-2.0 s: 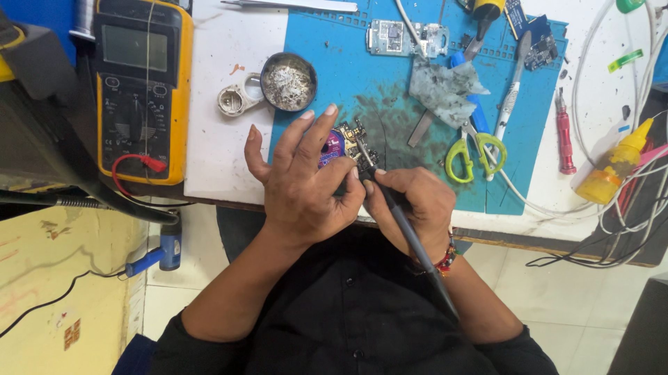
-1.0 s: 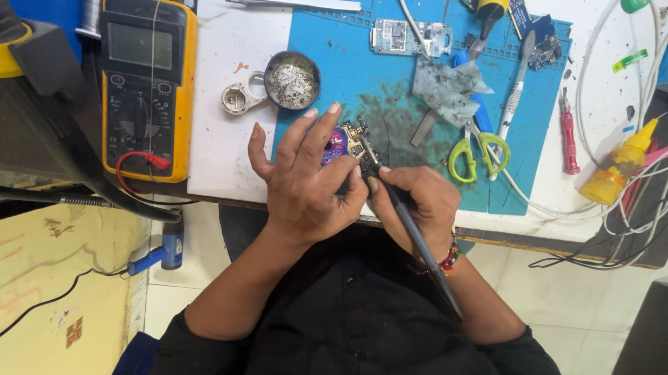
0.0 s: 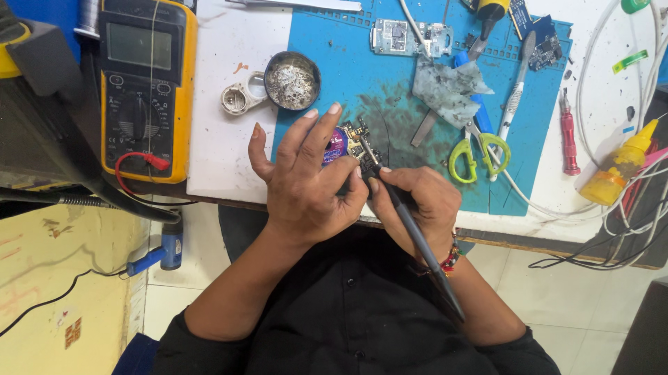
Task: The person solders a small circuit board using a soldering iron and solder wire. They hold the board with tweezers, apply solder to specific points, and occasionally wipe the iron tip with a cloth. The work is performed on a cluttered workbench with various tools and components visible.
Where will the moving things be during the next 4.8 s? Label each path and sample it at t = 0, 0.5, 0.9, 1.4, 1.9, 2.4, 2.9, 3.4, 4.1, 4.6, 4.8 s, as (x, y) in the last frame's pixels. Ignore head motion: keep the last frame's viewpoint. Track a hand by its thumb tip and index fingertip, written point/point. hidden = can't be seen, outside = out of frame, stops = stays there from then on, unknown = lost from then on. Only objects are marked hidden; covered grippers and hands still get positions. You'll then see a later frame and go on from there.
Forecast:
purple solder spool: (333, 146) (334, 145) (332, 144) (333, 142) (332, 143) (331, 143) (331, 142) (331, 143) (329, 138) (331, 147) (334, 168)
left hand: (358, 169)/(347, 173) (358, 169)/(347, 173) (358, 169)/(347, 172) (358, 168)/(348, 171) (358, 169)/(347, 171) (357, 170)/(348, 170) (357, 169)/(347, 173) (358, 169)/(347, 172) (348, 158)/(334, 127) (347, 160)/(326, 128) (353, 175)/(332, 146)

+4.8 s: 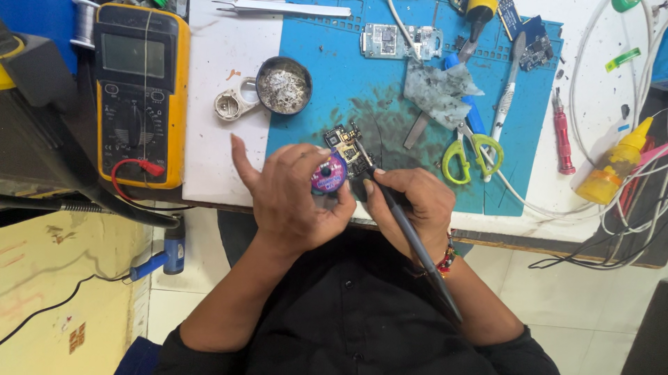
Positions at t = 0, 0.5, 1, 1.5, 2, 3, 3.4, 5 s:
dark grey soldering iron: (404, 224) (404, 225) (403, 227) (404, 224) (402, 226) (399, 225) (423, 224) hidden
purple solder spool: (326, 172) (324, 171) (319, 164) (318, 160) (316, 158) (317, 154) (311, 137) hidden
left hand: (345, 179)/(322, 150) (342, 179)/(320, 148) (335, 174)/(317, 146) (333, 172)/(319, 146) (331, 171)/(319, 146) (327, 170)/(319, 147) (329, 150)/(304, 120) (324, 241)/(315, 217)
right hand: (370, 183)/(381, 176) (369, 184)/(380, 177) (367, 185)/(380, 179) (371, 183)/(383, 177) (369, 184)/(382, 176) (366, 186)/(378, 178) (392, 178)/(404, 172) unknown

